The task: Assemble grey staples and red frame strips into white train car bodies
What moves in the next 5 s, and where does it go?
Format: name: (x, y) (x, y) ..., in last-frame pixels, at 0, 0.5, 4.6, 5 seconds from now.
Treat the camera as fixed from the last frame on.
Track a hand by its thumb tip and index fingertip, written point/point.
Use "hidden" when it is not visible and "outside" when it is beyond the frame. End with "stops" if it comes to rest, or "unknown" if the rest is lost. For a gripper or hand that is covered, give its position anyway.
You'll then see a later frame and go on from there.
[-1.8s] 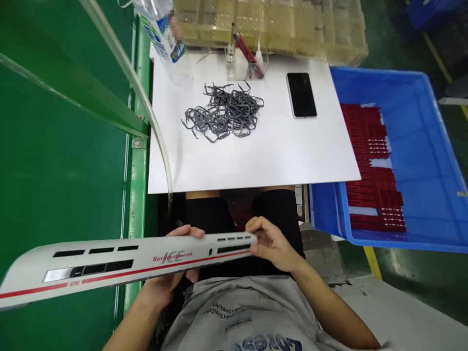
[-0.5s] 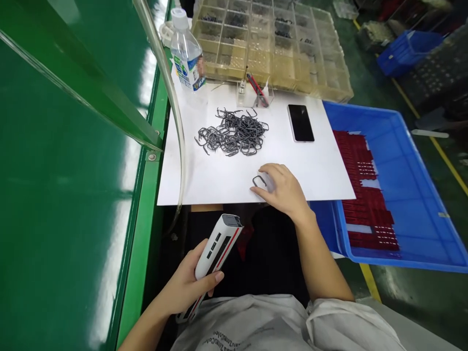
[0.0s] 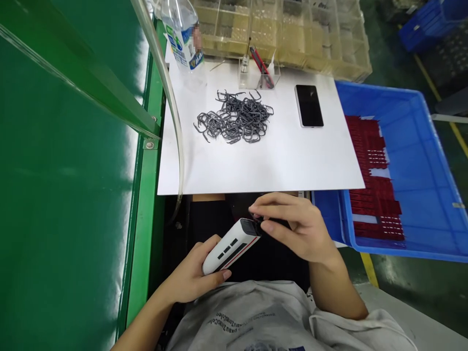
red and grey frame strip: hidden hidden outside (301, 207)
left hand: (230, 270)/(227, 259) (232, 277)/(231, 268) unknown
right hand: (259, 219)/(247, 211) (254, 252)/(240, 234) outside (323, 226)/(311, 220)

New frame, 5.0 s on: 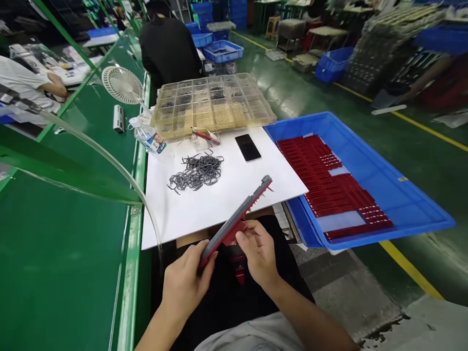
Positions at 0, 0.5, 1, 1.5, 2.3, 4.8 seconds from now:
white train car body with red stripe: (118, 118) (118, 118) (118, 118) (118, 118) (118, 118) (111, 160)
red and grey frame strip: (234, 223) (226, 210) (229, 200) (217, 203) (206, 203) (206, 194)
left hand: (209, 250)/(209, 239) (213, 221)/(209, 222) (211, 212)/(208, 209) (204, 222)/(202, 208) (205, 228)/(206, 214) (117, 185)/(112, 184)
right hand: (239, 232)/(237, 230) (255, 273)/(254, 275) (250, 273)/(250, 274) (235, 207)/(233, 190) (228, 201)/(227, 192) (229, 194)/(226, 186)

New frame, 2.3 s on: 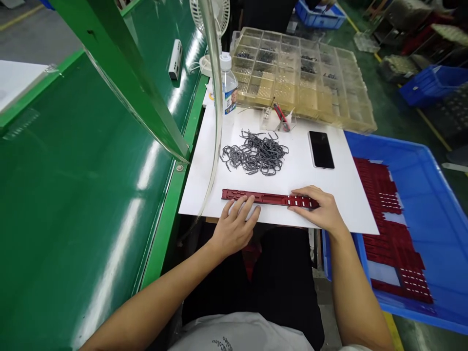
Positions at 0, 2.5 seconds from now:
white train car body with red stripe: (175, 59) (162, 98)
red and grey frame strip: (269, 199) (270, 188)
left hand: (250, 222)/(257, 208) (170, 132)/(163, 127)

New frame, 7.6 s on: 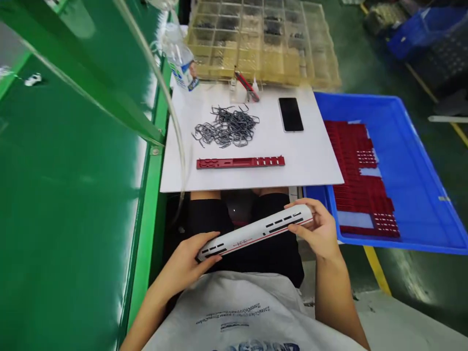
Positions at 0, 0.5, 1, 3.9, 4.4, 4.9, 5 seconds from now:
white train car body with red stripe: (254, 232) (262, 189) (253, 155) hidden (256, 274) (250, 280) (252, 272)
red and grey frame strip: (241, 162) (241, 162) (241, 162) hidden hidden (208, 288) (217, 276)
left hand: (217, 252)/(218, 231) (208, 203)/(212, 189) (209, 157)/(201, 156) unknown
right hand: (283, 222)/(291, 201) (300, 192)/(301, 176) (286, 158)/(282, 144) unknown

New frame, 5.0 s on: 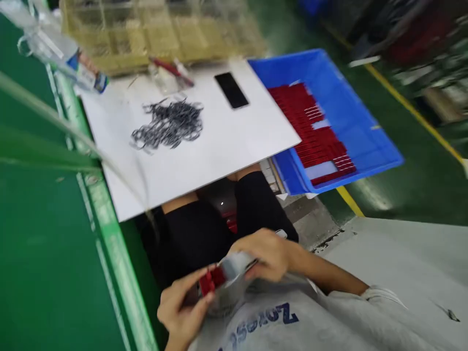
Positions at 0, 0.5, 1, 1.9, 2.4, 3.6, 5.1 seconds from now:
white train car body with red stripe: (245, 261) (228, 264) (225, 256) (232, 239) (233, 238) (170, 279) (210, 257)
left hand: (215, 287)/(211, 270) (226, 297)/(211, 263) (215, 291)/(197, 251) (201, 285)/(187, 256) (197, 279)/(185, 255) (190, 287)/(181, 258) (221, 285)/(214, 276)
right hand: (243, 286)/(228, 260) (224, 283)/(205, 257) (223, 273)/(206, 258) (225, 265)/(222, 230) (240, 252)/(243, 223) (231, 269)/(226, 224) (238, 191)/(216, 232)

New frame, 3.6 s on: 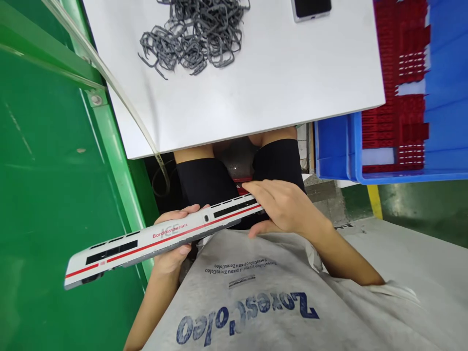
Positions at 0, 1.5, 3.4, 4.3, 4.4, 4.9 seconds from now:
white train car body with red stripe: (172, 234) (218, 223) (184, 209) (192, 224) (195, 223) (198, 227)
grey U-shaped staple: hidden hidden (250, 87) (177, 203) (182, 204) (189, 207)
left hand: (193, 246)/(186, 215) (225, 250)/(217, 236) (196, 215)/(196, 215) (212, 235)/(214, 229) (214, 237)/(213, 233) (217, 241)/(210, 239)
right hand: (240, 241)/(242, 191) (281, 151)/(234, 201) (244, 84)/(241, 82) (198, 211)/(153, 206) (200, 207)/(159, 203) (206, 213)/(174, 204)

